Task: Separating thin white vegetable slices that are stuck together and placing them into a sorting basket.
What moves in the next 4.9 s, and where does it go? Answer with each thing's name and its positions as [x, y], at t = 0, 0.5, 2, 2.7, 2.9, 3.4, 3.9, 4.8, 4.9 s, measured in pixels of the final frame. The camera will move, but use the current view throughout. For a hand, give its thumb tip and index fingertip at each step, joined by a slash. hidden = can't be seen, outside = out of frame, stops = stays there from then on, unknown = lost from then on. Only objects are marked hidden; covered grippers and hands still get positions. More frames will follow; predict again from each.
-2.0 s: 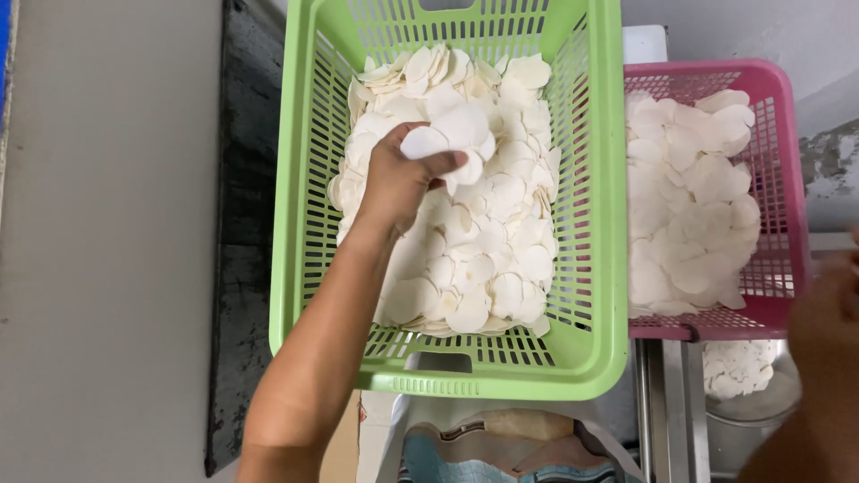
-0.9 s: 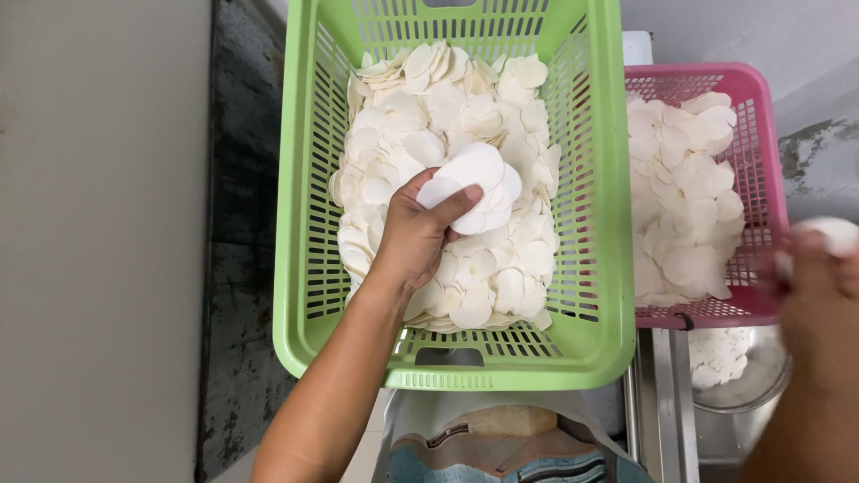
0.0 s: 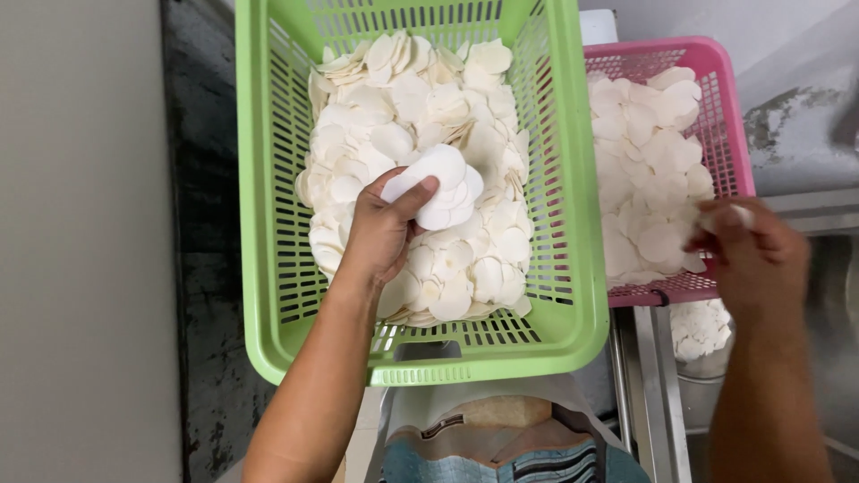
bunch of thin white vegetable slices: [436, 188] [445, 196] [672, 175] hidden hidden hidden hidden hidden hidden
left hand: [432, 182]/[433, 167] [449, 185]/[446, 181] [652, 159]/[656, 149] [674, 135]/[666, 114] [521, 151]/[504, 130] [392, 236]/[384, 210] [443, 260]/[462, 225] [368, 238]/[371, 220] [370, 234]/[375, 224]
right hand: [720, 210]/[703, 216] [548, 201]/[531, 179] [694, 184]/[717, 174] [817, 277]/[809, 267] [817, 248]/[823, 238] [663, 173]/[667, 170] unknown

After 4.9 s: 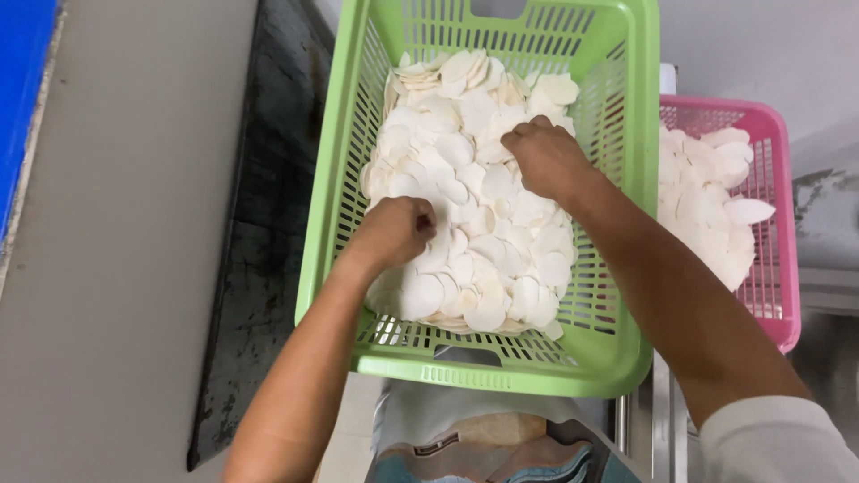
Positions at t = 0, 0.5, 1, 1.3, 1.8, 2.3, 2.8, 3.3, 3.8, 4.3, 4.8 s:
bunch of thin white vegetable slices: hidden [497, 159] [629, 171] [732, 186] [728, 176] [729, 173] [715, 180] [720, 185] [743, 196] [731, 215] [733, 225]
left hand: [430, 235]/[434, 227] [453, 201]/[445, 175] [625, 164]/[612, 153] [738, 176]/[720, 156] [746, 177]/[733, 147] [732, 182]/[726, 146] [740, 191]/[723, 161] [732, 195]/[724, 166] [766, 195]/[752, 183] [731, 213]/[731, 194] [751, 236]/[754, 216]
right hand: [523, 163]/[503, 146] [514, 157]/[496, 139] [661, 183]/[665, 145] [790, 185]/[788, 172] [781, 204]/[800, 189] [764, 187]/[776, 161] [760, 176]/[761, 173] [768, 190]/[770, 179] [777, 207]/[775, 193] [858, 337]/outside [780, 227]/[778, 221]

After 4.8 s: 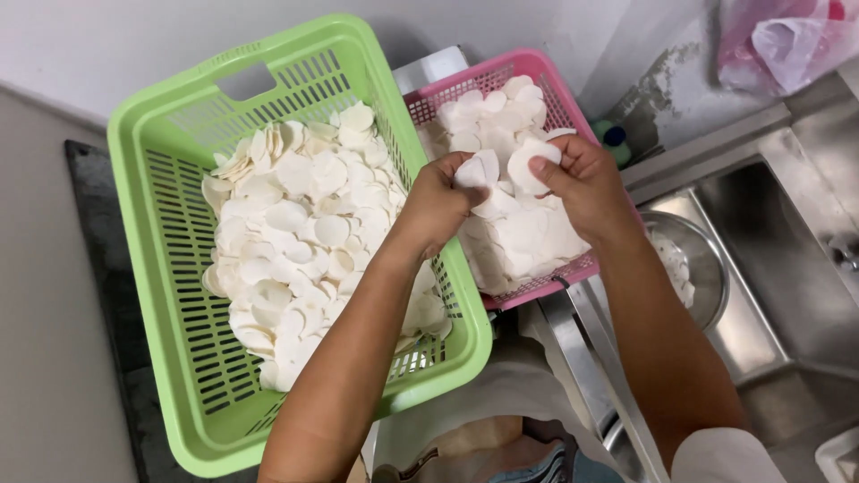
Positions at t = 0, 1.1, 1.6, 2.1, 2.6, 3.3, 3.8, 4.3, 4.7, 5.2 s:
bunch of thin white vegetable slices: [483, 182] [466, 143] [485, 157] [549, 176] [490, 139] [504, 141] [484, 138] [487, 139] hidden hidden
left hand: [498, 185]/[497, 166] [478, 140]/[466, 134] [503, 154]/[490, 136] [559, 195]/[551, 179] [509, 167]/[497, 143] [505, 153]/[494, 140] [487, 139]/[484, 135] [480, 156]/[478, 126] [450, 156]/[434, 128] [291, 236]/[281, 216]
right hand: [531, 161]/[535, 154] [499, 124]/[506, 96] [621, 190]/[626, 199] [561, 162]/[562, 148] [559, 140]/[560, 124] [537, 149]/[531, 135] [515, 199]/[508, 190] [516, 221]/[503, 201] [513, 175]/[506, 169] [511, 178]/[512, 148]

